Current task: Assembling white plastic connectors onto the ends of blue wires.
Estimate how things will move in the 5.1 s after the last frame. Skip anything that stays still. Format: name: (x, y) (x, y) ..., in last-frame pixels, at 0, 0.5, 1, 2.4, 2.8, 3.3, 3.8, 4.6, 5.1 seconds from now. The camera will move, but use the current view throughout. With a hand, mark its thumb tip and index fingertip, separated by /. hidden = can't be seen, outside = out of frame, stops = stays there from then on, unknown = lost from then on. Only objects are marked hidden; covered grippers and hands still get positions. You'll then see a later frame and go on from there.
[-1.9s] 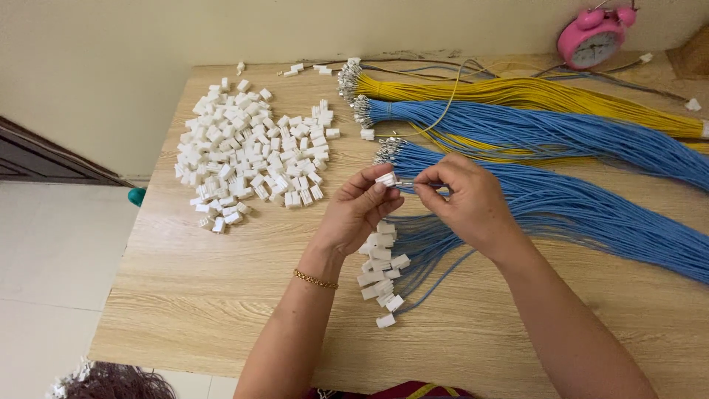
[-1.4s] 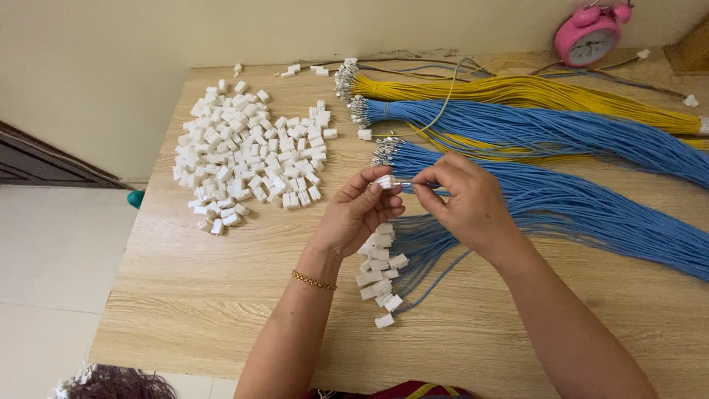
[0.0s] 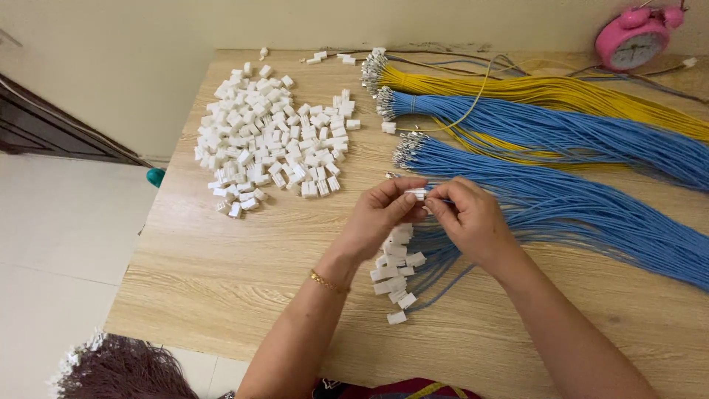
white plastic connector: (415, 194) (383, 197) (397, 189) (401, 272) stops
white plastic connector: hidden hidden hidden (383, 173) (391, 169) (397, 170) (412, 176) (392, 244) (381, 260)
blue wire with metal terminal: hidden hidden hidden (440, 176) (445, 165) (437, 178) (443, 186) (431, 253) (422, 260)
blue wire with metal terminal: hidden hidden hidden hidden hidden hidden hidden (416, 215) (424, 196)
bunch of blue wires with white connectors: (430, 253) (430, 253) (432, 249) (443, 301) stops
left hand: (412, 196)/(424, 184) (344, 153)/(330, 145) (369, 152)/(370, 141) (375, 175)/(376, 164) (382, 173)/(387, 162) (387, 170)/(397, 157) (400, 177)/(408, 165) (387, 240)/(393, 237) (345, 196)/(327, 187)
right hand: (429, 202)/(433, 199) (434, 198)/(434, 197) (406, 214)/(415, 199) (435, 172)/(435, 176) (438, 169)/(439, 171) (432, 183)/(431, 181) (427, 187)/(436, 184) (410, 217)/(415, 208) (422, 200)/(431, 197)

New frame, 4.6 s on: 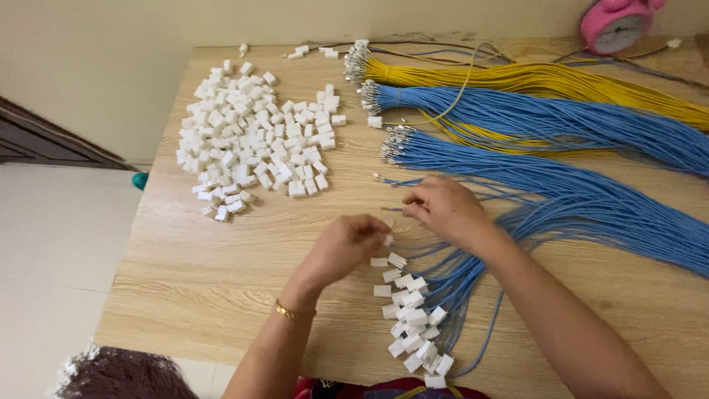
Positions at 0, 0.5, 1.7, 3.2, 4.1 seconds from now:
white plastic connector: (388, 239) (377, 257) stops
white plastic connector: hidden hidden (400, 165) (397, 230) (394, 251)
blue wire with metal terminal: (410, 209) (417, 190) (437, 177) (432, 228) (429, 241)
blue wire with metal terminal: hidden hidden hidden (422, 192) (435, 166)
left hand: (382, 236)/(388, 232) (339, 193)/(320, 185) (391, 161)/(400, 152) (398, 234)/(397, 228) (326, 200)/(314, 183)
right hand: (404, 212)/(409, 203) (415, 194)/(424, 190) (433, 178)/(436, 179) (417, 200)/(424, 192) (432, 171)/(433, 166)

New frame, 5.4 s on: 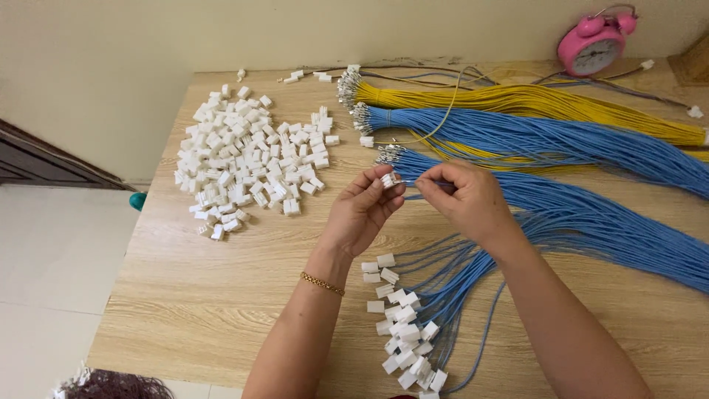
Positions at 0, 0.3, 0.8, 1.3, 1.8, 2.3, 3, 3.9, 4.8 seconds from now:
white plastic connector: (388, 180) (393, 179) (398, 180) (397, 187) (395, 209) (371, 248) stops
white plastic connector: hidden hidden hidden hidden hidden hidden (364, 163) (390, 169) (385, 241)
blue wire with metal terminal: (424, 183) (427, 187) (428, 187) (427, 192) (424, 209) (411, 250) (411, 250) hidden hidden
blue wire with metal terminal: hidden hidden hidden hidden hidden (411, 193) (423, 167) (425, 177) (420, 236)
left hand: (377, 178)/(389, 168) (383, 180)/(393, 170) (391, 181)/(397, 172) (389, 187)/(394, 180) (386, 206)/(394, 201) (326, 188)/(320, 170) (355, 158)/(366, 160) (375, 162)/(388, 163) (345, 192)/(331, 178)
right hand: (421, 185)/(423, 184) (419, 188)/(425, 187) (412, 185)/(418, 184) (409, 189)/(413, 191) (407, 213)/(408, 212) (410, 192)/(414, 192) (423, 173)/(425, 169) (415, 181)/(422, 177) (406, 222)/(412, 224)

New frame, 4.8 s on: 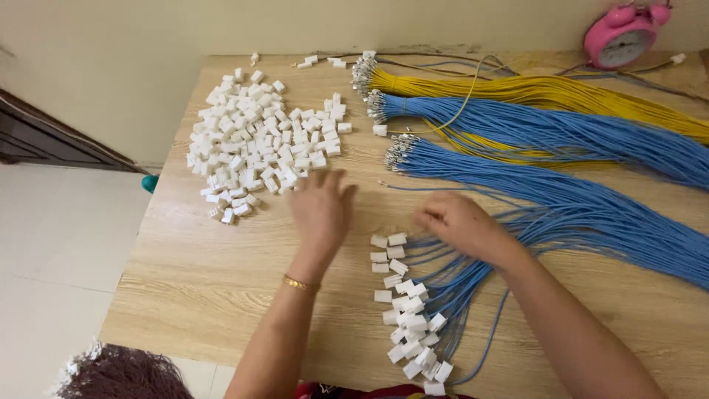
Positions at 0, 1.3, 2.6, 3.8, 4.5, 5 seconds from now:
white plastic connector: hidden (386, 169) (399, 175) (393, 235) stops
blue wire with metal terminal: (421, 188) (432, 171) (436, 190) (428, 234) stops
blue wire with metal terminal: hidden hidden hidden (422, 181) (446, 175) (444, 183)
left hand: (354, 188)/(341, 173) (371, 167)/(388, 157) (387, 169)/(402, 165) (313, 204)/(297, 192) (353, 194)/(349, 184) (395, 168)/(398, 160)
right hand: (416, 221)/(422, 222) (426, 180)/(428, 172) (423, 191)/(426, 192) (419, 183)/(424, 181) (443, 182)/(445, 174) (443, 186)/(445, 186)

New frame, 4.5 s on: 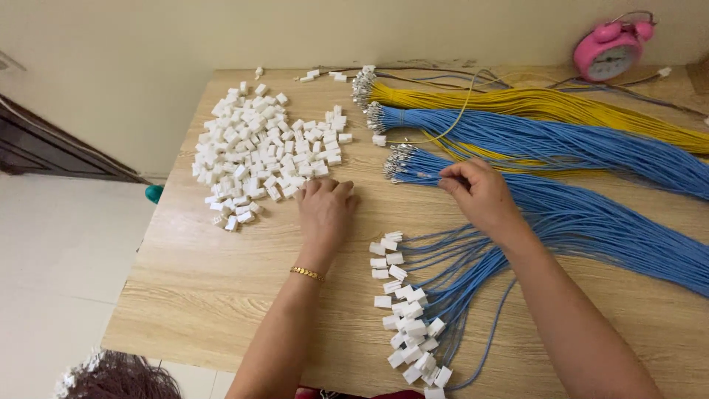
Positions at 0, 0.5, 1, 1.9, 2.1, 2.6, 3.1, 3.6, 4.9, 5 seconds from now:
white plastic connector: hidden (402, 168) (415, 172) (420, 183) (420, 190) (415, 232) (413, 241) stops
white plastic connector: hidden hidden hidden hidden hidden hidden (316, 193) hidden (403, 178) (402, 178)
blue wire with metal terminal: (445, 177) (443, 185) (444, 184) (446, 193) (446, 200) (443, 227) (439, 227) (439, 227) hidden hidden
blue wire with metal terminal: hidden hidden hidden hidden hidden hidden (423, 186) (426, 172) (437, 184) (437, 184)
left hand: (354, 196)/(350, 186) (395, 170)/(398, 162) (401, 170)/(409, 163) (412, 182)/(413, 179) (413, 188)/(414, 186) (413, 241)/(408, 226) (327, 195)/(311, 189) (339, 197)/(331, 178) (392, 178)/(395, 169) (389, 176)/(392, 171)
right hand: (442, 183)/(444, 176) (442, 187)/(444, 187) (439, 185)/(446, 184) (434, 191)/(443, 192) (433, 197)/(439, 198) (422, 188)/(424, 183) (419, 190)/(426, 186) (422, 174)/(423, 172) (432, 188)/(435, 183) (433, 185)/(437, 182)

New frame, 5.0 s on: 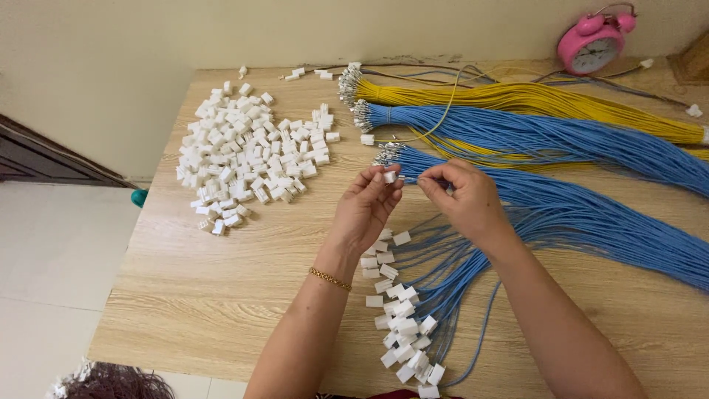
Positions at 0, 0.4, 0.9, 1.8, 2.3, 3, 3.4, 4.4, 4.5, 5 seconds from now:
white plastic connector: (390, 176) (391, 180) (398, 185) (390, 236) stops
white plastic connector: hidden hidden hidden hidden hidden hidden (360, 181) (386, 181) (386, 180) (393, 181)
blue wire with metal terminal: (424, 182) (425, 186) (429, 191) (422, 228) (422, 228) (422, 228) (422, 228) hidden hidden hidden
blue wire with metal terminal: hidden hidden hidden (414, 183) (417, 189) (419, 191) (422, 186) (428, 183) stops
left hand: (377, 175)/(380, 169) (385, 181)/(388, 168) (402, 189)/(406, 176) (329, 198)/(323, 187) (305, 194)/(305, 178) (343, 198)/(329, 187) (355, 182)/(360, 172) (372, 172)/(397, 174) (370, 169)/(398, 173) (376, 170)/(397, 170)

